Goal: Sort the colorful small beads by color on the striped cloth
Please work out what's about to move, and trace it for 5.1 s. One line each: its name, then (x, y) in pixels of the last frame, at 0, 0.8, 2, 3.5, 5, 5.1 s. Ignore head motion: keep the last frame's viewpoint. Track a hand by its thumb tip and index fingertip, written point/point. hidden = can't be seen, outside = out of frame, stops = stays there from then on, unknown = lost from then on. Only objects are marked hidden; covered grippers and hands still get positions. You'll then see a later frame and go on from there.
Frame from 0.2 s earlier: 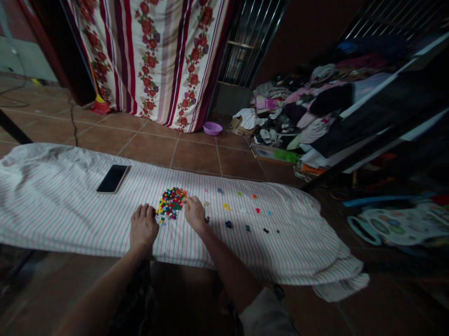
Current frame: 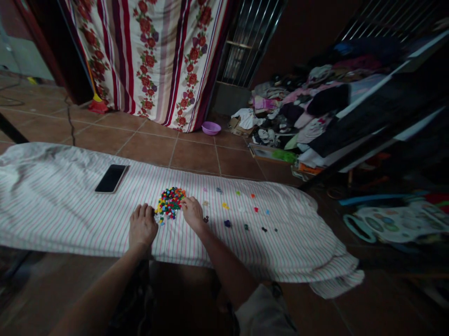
beige bead: (182, 201) (199, 194) (205, 201) stops
dark green bead: hidden hidden hidden (179, 208) (246, 224) (245, 224)
right hand: (184, 205)/(180, 205) (202, 198)/(197, 196) (211, 205)/(203, 200) (182, 212)/(177, 209) (247, 227)/(243, 222) (246, 228)/(244, 222)

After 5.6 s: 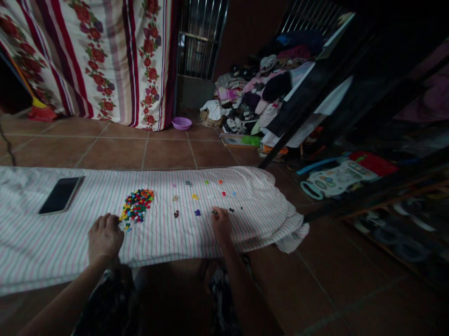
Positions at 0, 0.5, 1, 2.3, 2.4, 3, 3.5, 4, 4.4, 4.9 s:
dark gray bead: hidden hidden hidden hidden hidden (141, 200) (139, 201) (171, 205) (231, 204) (242, 207)
right hand: (215, 214)/(212, 210) (215, 212)/(214, 210) (217, 211)/(215, 208) (146, 203)/(141, 207) (147, 204)/(142, 207) (145, 204)/(142, 204) (145, 205)/(141, 202) (172, 209)/(172, 207) (233, 206)/(232, 203) (245, 209)/(242, 205)

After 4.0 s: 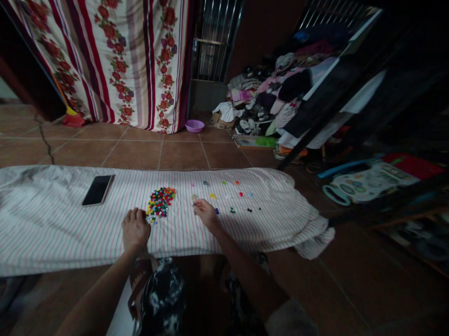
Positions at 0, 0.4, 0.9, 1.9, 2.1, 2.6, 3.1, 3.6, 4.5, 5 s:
dark gray bead: (194, 203) (250, 205) (261, 208) stops
brown bead: hidden hidden hidden hidden hidden hidden hidden hidden (168, 211) (193, 213)
right hand: (193, 207)/(192, 205) (251, 206)/(250, 204) (264, 210)/(261, 207) (263, 211)/(258, 207) (263, 212)/(258, 207) (265, 210)/(261, 206) (257, 202)/(254, 196) (186, 213)/(180, 212) (171, 213)/(165, 211) (193, 213)/(189, 211)

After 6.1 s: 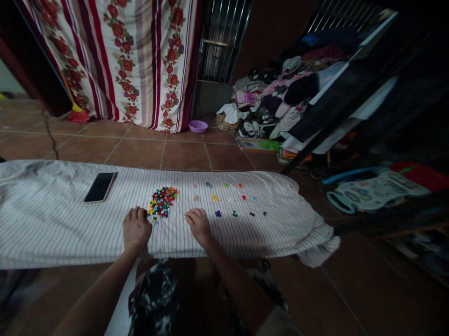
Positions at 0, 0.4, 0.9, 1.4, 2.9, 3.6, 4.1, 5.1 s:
right hand: (186, 217)/(183, 218) (184, 216)/(182, 219) (217, 209)/(212, 210) (212, 216)/(209, 217) (220, 213)/(217, 209) (227, 216)/(223, 214) (227, 216)/(223, 215) (258, 212)/(255, 209)

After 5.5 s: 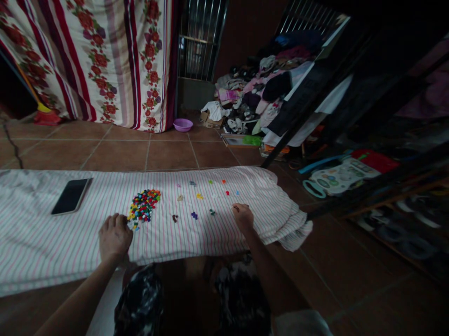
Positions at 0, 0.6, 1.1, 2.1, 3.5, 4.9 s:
white bead: hidden hidden hidden hidden (149, 207) (211, 189)
right hand: (234, 209)/(232, 208) (228, 214)/(224, 211) (247, 206)/(246, 205) (241, 209)/(237, 207) (153, 213)/(148, 210) (216, 192)/(210, 191)

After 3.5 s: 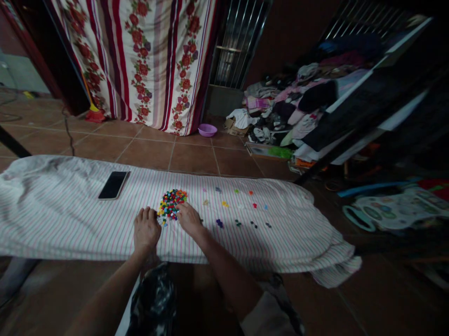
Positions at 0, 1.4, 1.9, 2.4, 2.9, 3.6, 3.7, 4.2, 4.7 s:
white bead: (178, 207) (239, 200) (241, 204) stops
white bead: hidden hidden hidden hidden hidden (170, 212) (169, 213) (179, 215) (209, 218)
right hand: (180, 213)/(175, 210) (242, 203)/(236, 201) (248, 209)/(239, 204) (247, 207)/(239, 203) (201, 208)/(195, 205) (171, 216)/(168, 215) (171, 216)/(168, 214) (185, 220)/(178, 217) (216, 223)/(208, 220)

